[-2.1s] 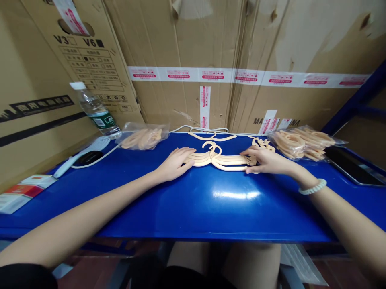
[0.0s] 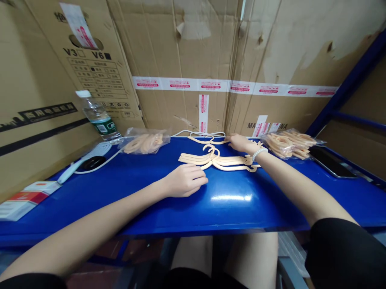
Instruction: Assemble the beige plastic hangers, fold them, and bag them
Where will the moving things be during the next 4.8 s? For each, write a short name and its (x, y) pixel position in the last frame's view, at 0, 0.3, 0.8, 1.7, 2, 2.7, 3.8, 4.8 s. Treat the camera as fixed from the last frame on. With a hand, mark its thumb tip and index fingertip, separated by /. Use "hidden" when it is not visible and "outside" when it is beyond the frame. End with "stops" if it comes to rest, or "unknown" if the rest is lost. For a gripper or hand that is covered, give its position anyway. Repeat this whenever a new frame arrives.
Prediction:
beige plastic folding hanger: (211, 140) (217, 141) (221, 130) (213, 151) (212, 150) (209, 148) (211, 152) (208, 147)
beige hooked hanger end piece: hidden hidden hidden (250, 142) (249, 142) (242, 142) (246, 146) (256, 135)
left hand: (203, 182)/(205, 183) (202, 180)/(205, 182) (191, 155)/(194, 142) (196, 166)/(205, 159) (196, 165)/(204, 159) (194, 161)/(199, 158) (194, 162)/(202, 158) (197, 162)/(200, 156)
right hand: (231, 143)/(226, 142) (238, 144)/(236, 144) (239, 145)/(244, 144) (252, 148)/(248, 150) (249, 143)/(247, 145) (243, 147)/(246, 146) (239, 152)/(244, 154) (246, 143)/(249, 139)

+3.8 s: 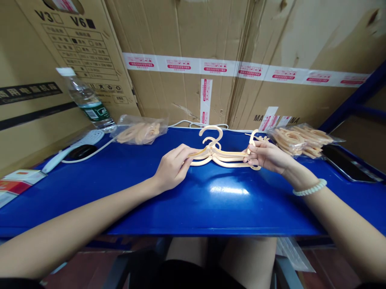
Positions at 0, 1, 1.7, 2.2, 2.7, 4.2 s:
beige plastic folding hanger: (212, 146) (208, 141) (213, 162) (214, 156) stops
beige plastic folding hanger: (212, 158) (212, 158) (212, 158) (212, 158) (212, 158) (215, 151)
beige plastic folding hanger: (213, 151) (213, 151) (213, 151) (213, 151) (213, 151) (215, 143)
beige hooked hanger end piece: (252, 141) (267, 129) (262, 171) (262, 167) (262, 167) (275, 170)
left hand: (192, 158)/(201, 153) (195, 158)/(199, 151) (189, 170)/(188, 173) (191, 160)/(190, 164) (195, 167)/(198, 164) (198, 164)/(197, 148)
right hand: (244, 148)/(250, 150) (254, 137)/(257, 133) (262, 171)/(264, 169) (265, 155)/(267, 155) (252, 141)/(261, 140) (226, 165)/(231, 146)

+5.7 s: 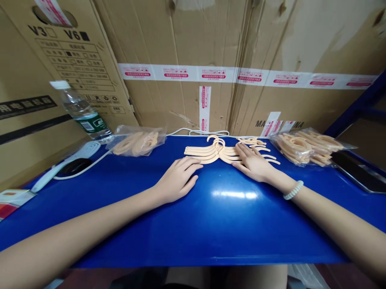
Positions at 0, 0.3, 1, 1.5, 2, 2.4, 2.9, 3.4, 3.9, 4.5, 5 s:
beige plastic folding hanger: (218, 156) (218, 155) (218, 155) (218, 155) (218, 155) (218, 155) (218, 155) (218, 155) (218, 155) (221, 155) (233, 145)
beige hooked hanger end piece: (270, 161) (261, 160) (261, 160) (261, 160) (261, 160) (261, 160) (261, 160) (261, 160) (261, 160) (266, 159) hidden
beige hooked hanger end piece: hidden hidden hidden hidden hidden hidden (256, 142) (195, 163) (180, 157) (171, 156) (169, 153)
left hand: (197, 175)/(203, 168) (196, 176)/(204, 169) (197, 177)/(204, 168) (197, 181)/(206, 177) (198, 181)/(205, 178) (198, 181)/(205, 178) (198, 179)/(206, 176) (205, 172)/(207, 173) (191, 156)/(188, 165) (192, 158)/(187, 159) (186, 153)/(180, 156)
right hand: (232, 162)/(234, 147) (233, 163)/(233, 149) (230, 173)/(225, 157) (245, 156)/(240, 152) (259, 145)/(251, 141) (263, 147)/(251, 141) (259, 147)/(252, 140) (221, 189)/(205, 182) (227, 181)/(219, 160) (236, 162)/(233, 162) (240, 154)/(236, 151)

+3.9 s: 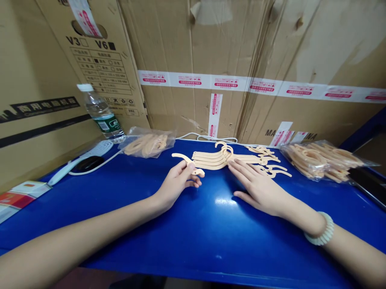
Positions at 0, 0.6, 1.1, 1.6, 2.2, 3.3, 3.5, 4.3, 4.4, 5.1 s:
beige plastic folding hanger: (227, 163) (229, 163) (243, 154) (243, 161) (239, 163) (242, 149) (235, 160) (228, 173) stops
beige hooked hanger end piece: (276, 173) (278, 171) hidden hidden hidden hidden hidden (293, 188) (293, 188) (282, 186)
beige hooked hanger end piece: (189, 163) (181, 161) (181, 157) (183, 157) (184, 158) (180, 157) (180, 171) hidden hidden (176, 178)
left hand: (200, 162)/(196, 171) (201, 165)/(195, 165) (195, 158)/(189, 162) (197, 160)/(190, 163) (195, 165)/(189, 165) (204, 181)/(206, 180) (216, 225)/(222, 221) (193, 185)/(191, 176) (188, 179)/(183, 178) (213, 218)/(221, 209)
right hand: (234, 191)/(227, 169) (244, 171)/(241, 171) (249, 164)/(246, 160) (249, 165)/(246, 164) (247, 169)/(243, 167) (247, 166)/(244, 160) (243, 175)/(242, 174) (242, 181)/(242, 182) (241, 180)/(242, 181) (267, 160)/(267, 162)

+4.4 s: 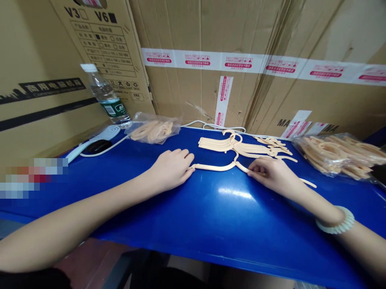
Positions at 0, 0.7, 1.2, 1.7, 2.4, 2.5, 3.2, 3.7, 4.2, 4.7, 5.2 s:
beige hooked hanger end piece: (306, 182) (293, 179) stops
beige hooked hanger end piece: hidden hidden hidden hidden hidden hidden hidden (286, 151) (281, 133) (209, 167) (176, 143)
left hand: (194, 167)/(189, 165) (217, 206)/(226, 198) (216, 208)/(231, 199) (217, 209)/(231, 201) (216, 209)/(230, 200) (216, 209)/(230, 200) (216, 209)/(231, 203) (217, 210)/(233, 204) (222, 199)/(232, 190) (220, 168)/(213, 173) (198, 143)/(192, 147)
right hand: (249, 171)/(249, 172) (279, 152)/(278, 154) (289, 149)/(290, 151) (290, 155)/(290, 156) (289, 154)/(290, 157) (289, 154)/(290, 157) (299, 148)/(293, 144) (292, 155)/(281, 154) (296, 138)/(292, 137) (240, 182)/(231, 177) (259, 157)/(259, 158)

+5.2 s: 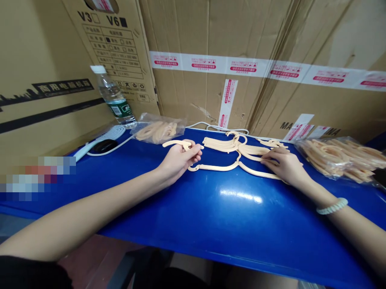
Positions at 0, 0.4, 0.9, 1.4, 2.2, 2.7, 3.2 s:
beige plastic folding hanger: (237, 149) (261, 136) (259, 146) (258, 150) (249, 149) (248, 135) (238, 156)
beige hooked hanger end piece: (183, 144) (182, 137) (191, 138) (190, 140) (186, 140) (182, 143) (186, 165)
left hand: (204, 146)/(198, 149) (202, 142)/(195, 142) (206, 144)/(199, 147) (203, 144)/(197, 147) (198, 147)/(195, 149) (197, 143)/(197, 142) (228, 219)/(235, 213)
right hand: (262, 160)/(263, 161) (274, 153)/(276, 149) (272, 157)/(272, 155) (272, 157)/(271, 155) (267, 161)/(266, 159) (265, 160)/(265, 156) (263, 176)/(269, 174)

